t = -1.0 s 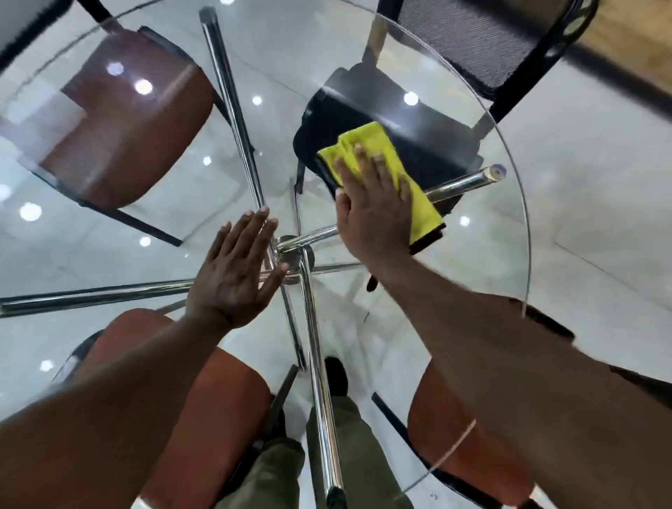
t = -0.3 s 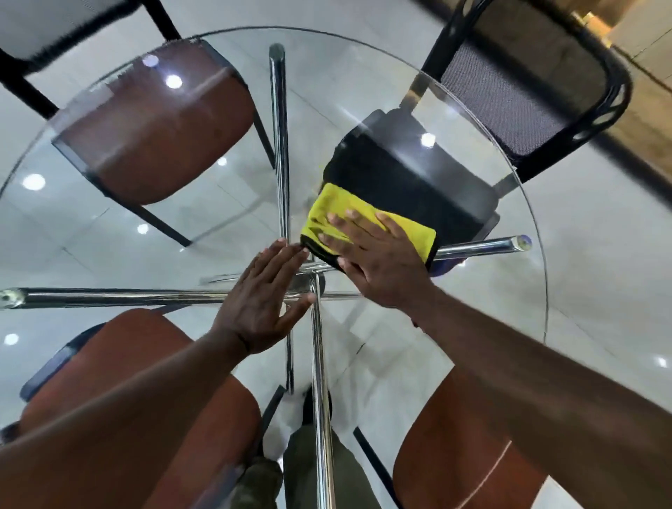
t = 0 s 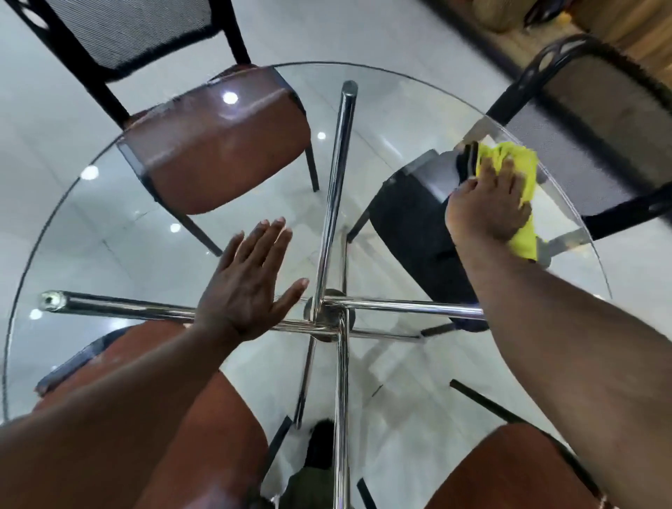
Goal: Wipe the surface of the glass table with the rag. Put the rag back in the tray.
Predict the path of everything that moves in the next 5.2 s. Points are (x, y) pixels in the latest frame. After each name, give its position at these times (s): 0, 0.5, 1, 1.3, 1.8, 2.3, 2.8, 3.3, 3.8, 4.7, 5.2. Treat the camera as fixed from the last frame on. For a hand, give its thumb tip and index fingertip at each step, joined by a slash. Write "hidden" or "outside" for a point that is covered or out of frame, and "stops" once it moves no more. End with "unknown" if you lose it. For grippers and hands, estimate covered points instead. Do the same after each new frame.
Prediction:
yellow rag with black trim: (504, 197) (434, 146) (327, 135) (178, 178) (134, 456) (158, 334) (66, 342) (97, 500) outside (442, 390) outside
left hand: (296, 277)/(280, 229) (298, 277)/(282, 229) (293, 281)/(278, 238) (166, 348)/(155, 318) outside/(4, 458) outside outside outside outside/(40, 494) (219, 490)/(204, 434) outside
right hand: (472, 179)/(486, 154) (395, 138)/(397, 111) (296, 131)/(295, 107) (142, 204)/(129, 178) outside/(60, 495) (103, 364)/(93, 330) outside/(7, 344) outside outside (383, 373)/(415, 340) outside

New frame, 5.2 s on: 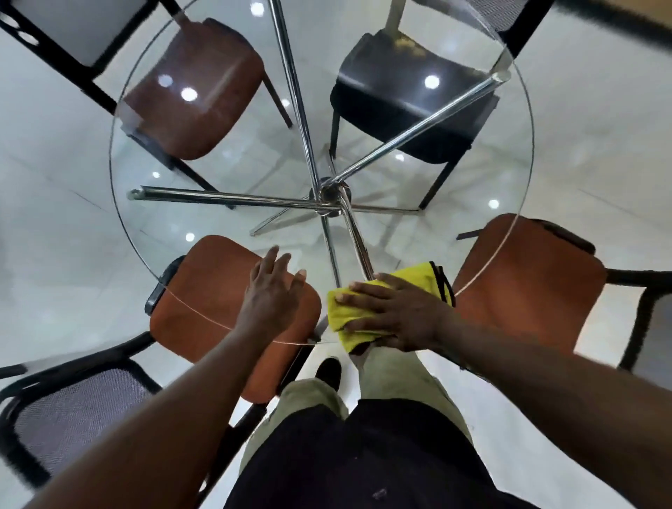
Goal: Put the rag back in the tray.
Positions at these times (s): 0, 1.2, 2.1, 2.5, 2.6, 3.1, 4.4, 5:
yellow rag with black trim: (388, 304) hidden hidden hidden hidden outside outside outside

